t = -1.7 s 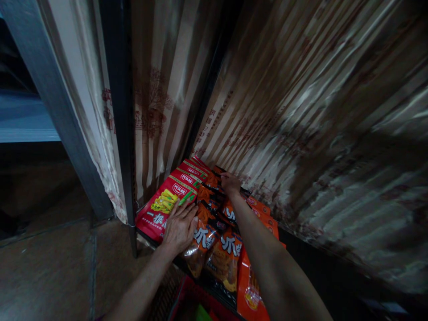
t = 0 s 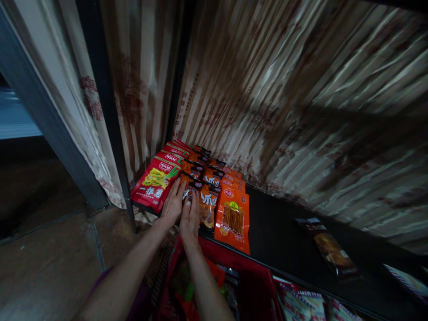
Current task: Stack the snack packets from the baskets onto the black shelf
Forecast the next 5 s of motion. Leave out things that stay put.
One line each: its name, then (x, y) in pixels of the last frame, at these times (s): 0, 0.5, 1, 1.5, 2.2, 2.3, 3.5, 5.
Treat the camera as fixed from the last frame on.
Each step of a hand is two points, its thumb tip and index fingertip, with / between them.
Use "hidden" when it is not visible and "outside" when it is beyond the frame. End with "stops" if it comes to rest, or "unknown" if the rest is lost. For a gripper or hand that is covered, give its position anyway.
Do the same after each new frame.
left hand: (183, 196)/(186, 182) (196, 202)/(198, 188) (203, 218)/(208, 204) (204, 218)/(209, 204) (205, 217)/(211, 204) (206, 215)/(211, 203) (177, 199)/(178, 187) (180, 194)/(177, 182)
right hand: (188, 201)/(193, 191) (208, 218)/(213, 207) (218, 209)/(216, 201) (215, 204)/(216, 197) (217, 204)/(219, 197) (217, 203)/(219, 197) (190, 203)/(193, 194) (185, 201)/(187, 192)

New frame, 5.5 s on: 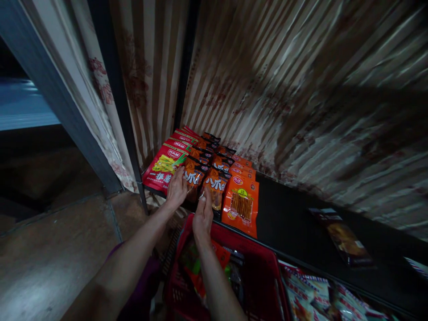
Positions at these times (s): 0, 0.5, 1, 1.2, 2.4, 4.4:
left hand: (184, 177)/(186, 167) (185, 177)/(186, 167) (185, 177)/(186, 166) (185, 178)/(187, 166) (211, 201)/(221, 196) (213, 275)/(212, 272)
right hand: (203, 197)/(204, 187) (198, 199)/(199, 190) (192, 192)/(194, 182) (192, 193)/(194, 183) (214, 218)/(218, 203) unknown

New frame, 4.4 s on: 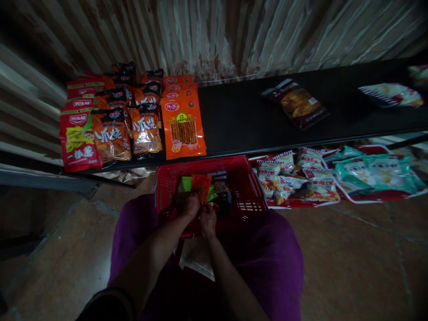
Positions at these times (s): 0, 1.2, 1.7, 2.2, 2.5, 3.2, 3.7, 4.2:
orange snack-stick packet: (201, 192) (197, 224) (204, 226) (198, 233) (202, 244) (202, 257) (198, 258) (212, 245)
left hand: (198, 199)/(198, 198) (202, 211)/(203, 217) (180, 214)/(180, 208) (177, 212)/(180, 213) (181, 215)/(185, 219) (180, 216)/(182, 216) (174, 211)/(176, 211) (191, 277)/(193, 250)

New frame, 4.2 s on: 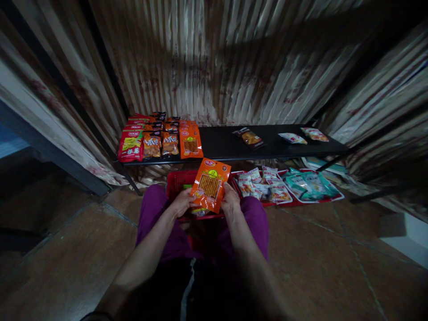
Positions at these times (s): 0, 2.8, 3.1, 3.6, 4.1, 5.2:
orange snack-stick packet: (210, 185) (206, 191) (207, 195) (206, 193) (201, 183) (200, 173)
right hand: (223, 181)/(222, 182) (222, 182)/(221, 182) (223, 183)/(223, 184) (222, 183)/(223, 184) (217, 185)/(217, 183) (202, 190)/(204, 178)

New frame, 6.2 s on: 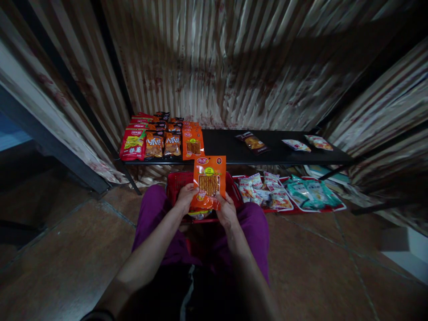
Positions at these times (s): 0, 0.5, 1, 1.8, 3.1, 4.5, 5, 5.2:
orange snack-stick packet: (209, 183) (208, 183) (208, 183) (204, 185) (198, 146) stops
left hand: (202, 188)/(199, 186) (199, 187)/(197, 185) (200, 184)/(197, 185) (196, 182)/(196, 184) (191, 149)/(192, 146) (191, 150)/(193, 145) (195, 155)/(196, 148) (195, 155)/(196, 148)

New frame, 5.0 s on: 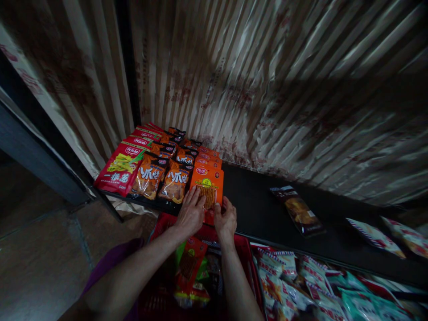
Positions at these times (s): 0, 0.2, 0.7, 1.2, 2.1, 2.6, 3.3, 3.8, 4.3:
right hand: (218, 203)/(223, 196) (221, 196)/(224, 191) (225, 180)/(225, 177) (222, 175)/(224, 174) (220, 173)/(222, 172) (220, 172)/(223, 171) (228, 172)/(227, 169) (208, 194)/(209, 183) (201, 176)/(203, 169)

